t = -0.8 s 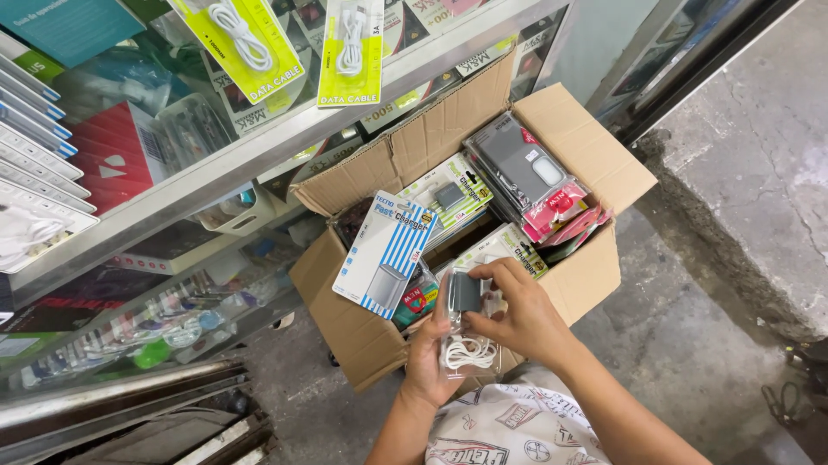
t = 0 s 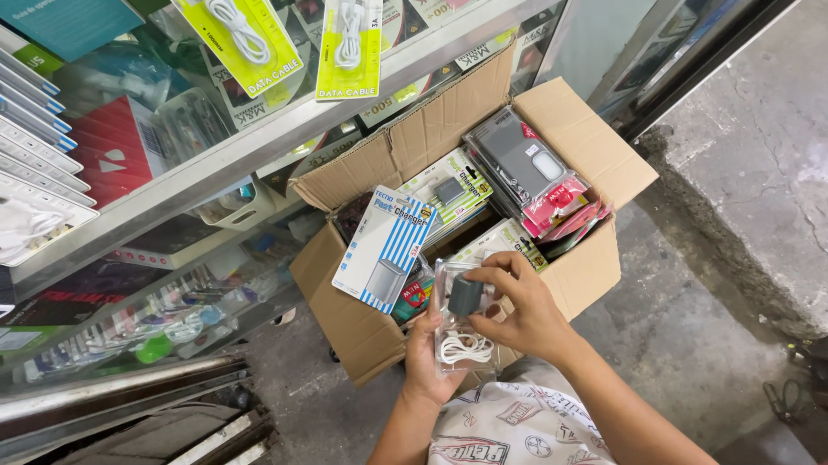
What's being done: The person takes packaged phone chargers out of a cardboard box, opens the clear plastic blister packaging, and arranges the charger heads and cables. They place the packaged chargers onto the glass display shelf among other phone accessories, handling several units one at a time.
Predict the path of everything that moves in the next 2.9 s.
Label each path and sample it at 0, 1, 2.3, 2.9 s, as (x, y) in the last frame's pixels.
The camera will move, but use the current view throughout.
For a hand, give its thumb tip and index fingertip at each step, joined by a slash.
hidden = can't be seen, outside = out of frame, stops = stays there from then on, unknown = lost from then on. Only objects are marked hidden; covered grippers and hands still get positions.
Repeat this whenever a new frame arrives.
gray charger head: (466, 296) (485, 306) (505, 295) (517, 297)
clear plastic blister tray with white cable: (464, 324) (460, 328) (474, 331) (486, 335)
left hand: (438, 314)/(449, 268) (425, 327)/(437, 281) (438, 322)/(455, 276) (450, 323)/(470, 277)
right hand: (472, 317)/(467, 276) (473, 332)/(499, 277) (503, 318)/(516, 275) (516, 328)/(536, 272)

